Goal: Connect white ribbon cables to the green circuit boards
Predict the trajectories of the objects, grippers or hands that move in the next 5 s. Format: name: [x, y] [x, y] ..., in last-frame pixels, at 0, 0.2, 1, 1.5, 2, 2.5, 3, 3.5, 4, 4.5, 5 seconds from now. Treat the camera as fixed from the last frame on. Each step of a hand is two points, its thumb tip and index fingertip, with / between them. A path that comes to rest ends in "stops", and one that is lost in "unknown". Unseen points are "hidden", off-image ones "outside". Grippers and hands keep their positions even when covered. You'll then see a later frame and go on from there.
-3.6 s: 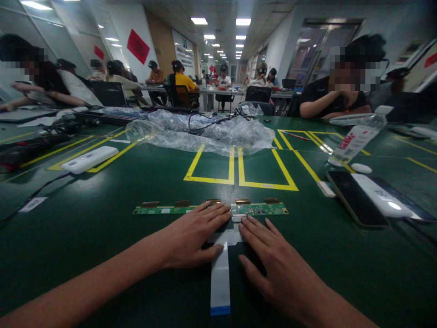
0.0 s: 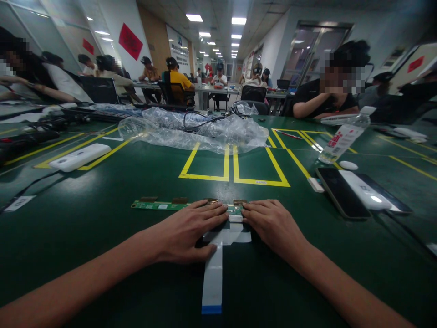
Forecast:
long green circuit board: [207, 208] [207, 207] [126, 185] [88, 174] [88, 174] [88, 174] [134, 174] [201, 204] stops
white ribbon cable with blue tip: [215, 258] [216, 258] [154, 193] [135, 172] [190, 205] [215, 251] [215, 251] [214, 257] stops
right hand: [247, 219]/[240, 213] [246, 220]/[240, 213] [255, 220]/[247, 217] [254, 223]/[245, 220] [252, 225]/[240, 218] [245, 244]/[231, 217] [240, 250]/[227, 221] [236, 254]/[227, 223] [235, 248]/[228, 221] [235, 251]/[230, 220] [239, 249]/[231, 220]

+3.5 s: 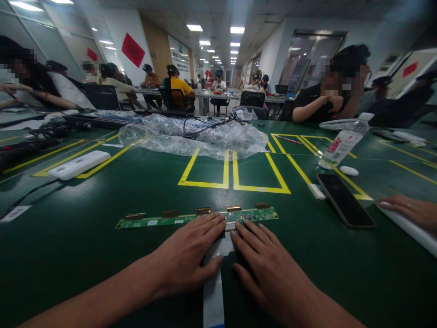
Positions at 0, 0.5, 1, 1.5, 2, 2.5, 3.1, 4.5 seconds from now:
long green circuit board: [199, 219] [198, 220] [199, 221] [198, 220] [198, 219] [197, 222] [199, 222] [110, 169]
left hand: [222, 260]/[232, 222] [219, 263]/[232, 225] [214, 256]/[233, 230] [213, 258]/[233, 230] [211, 261]/[232, 230] [215, 261]/[233, 231] [218, 255]/[235, 230] unknown
right hand: [236, 268]/[227, 235] [236, 262]/[228, 232] [235, 265]/[230, 231] [239, 263]/[231, 231] [240, 258]/[233, 227] [243, 251]/[236, 228] [244, 249]/[236, 225] [253, 235]/[242, 219]

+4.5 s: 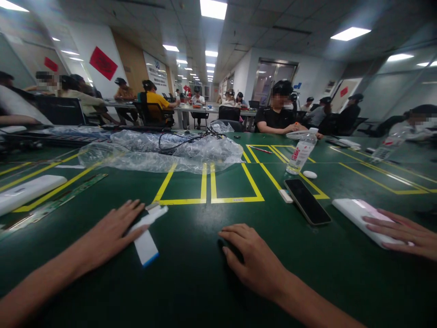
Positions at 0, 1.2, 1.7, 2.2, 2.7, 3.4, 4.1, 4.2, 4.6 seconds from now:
long green circuit board: [55, 202] [150, 231] [160, 240] stops
white ribbon cable with blue tip: hidden [189, 287] [190, 291] [183, 292] [179, 294] [175, 294] stops
right hand: [226, 249]/[215, 234] [221, 274]/[211, 247] [217, 277]/[208, 246] [215, 280]/[206, 245] [213, 280]/[204, 245] [217, 265]/[207, 243] stops

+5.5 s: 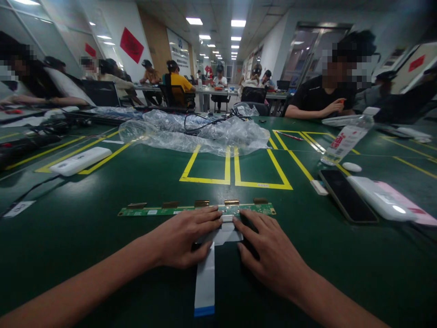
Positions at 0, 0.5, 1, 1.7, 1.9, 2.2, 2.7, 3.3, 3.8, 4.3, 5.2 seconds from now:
long green circuit board: [198, 210] [195, 208] [138, 198] [79, 187] [79, 187] [79, 187] [165, 194] [198, 218] [197, 218] [199, 218] [151, 195]
white ribbon cable with blue tip: [207, 259] [206, 256] [190, 230] [176, 207] [212, 265] [214, 270] [214, 268] [213, 268] [214, 268] [213, 268] [185, 209]
left hand: [209, 243]/[227, 222] [215, 232]/[224, 210] unknown
right hand: [242, 245]/[232, 219] [244, 238]/[237, 210] [251, 235]/[241, 218] [250, 236]/[239, 220] [248, 244]/[235, 223] [250, 242]/[238, 224] [247, 248]/[235, 229] [245, 249]/[232, 227] [248, 246]/[234, 226] [247, 247]/[234, 226] [250, 240]/[237, 221]

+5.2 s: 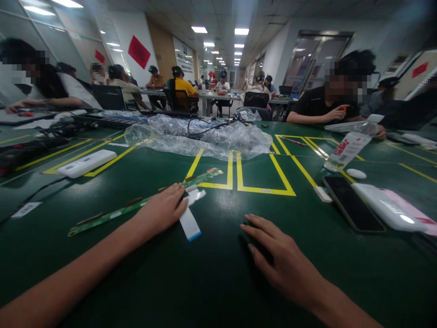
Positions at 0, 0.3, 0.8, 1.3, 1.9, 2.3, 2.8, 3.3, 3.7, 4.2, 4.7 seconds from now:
long green circuit board: [156, 200] [97, 194] [90, 192] [90, 192] [91, 193] [190, 209] [202, 220] [200, 220] [201, 221] [203, 218] [144, 199]
white ribbon cable with blue tip: [188, 213] [146, 183] [146, 184] [208, 273] [211, 279] [212, 276] [212, 277] [208, 277] [206, 278] [208, 271] [181, 202]
left hand: [187, 200]/[184, 189] [144, 177]/[135, 181] [146, 178]/[128, 175] [222, 254]/[215, 207] [149, 176]/[134, 170] [216, 241]/[222, 209] [218, 267]/[234, 240] [216, 267]/[232, 239] [217, 262]/[231, 237] [216, 248]/[231, 229] [179, 194]/[175, 184]
right hand: [253, 248]/[239, 227] [254, 251]/[239, 231] [253, 252]/[238, 231] [250, 254]/[235, 234] [249, 263]/[235, 238] [248, 259]/[235, 236] [247, 262]/[234, 233] [248, 257]/[236, 234] [248, 260]/[235, 234] [249, 256]/[235, 230] [252, 253]/[239, 226]

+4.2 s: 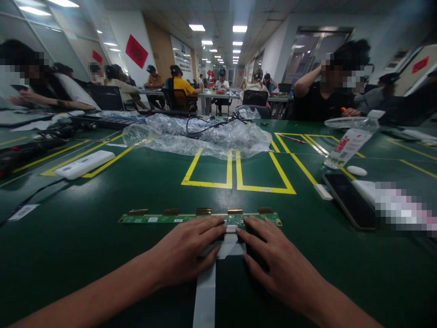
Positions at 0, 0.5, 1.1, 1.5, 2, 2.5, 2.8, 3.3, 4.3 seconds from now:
long green circuit board: [201, 219] [140, 200] [71, 195] [71, 195] [71, 195] [100, 193] [187, 214] [197, 224] [198, 224]
white ribbon cable with blue tip: [208, 272] [180, 202] [136, 180] [192, 222] [210, 274] stops
left hand: [216, 248]/[231, 229] [177, 194]/[174, 184] [136, 174]/[115, 179] [192, 210]/[184, 184] [191, 202]/[189, 181] [150, 179]/[139, 172] [215, 242]/[220, 206] [221, 246]/[230, 227] [224, 234]/[228, 234]
right hand: [249, 256]/[235, 230] [252, 253]/[239, 225] [253, 253]/[240, 229] [252, 252]/[238, 228] [246, 265]/[234, 233] stops

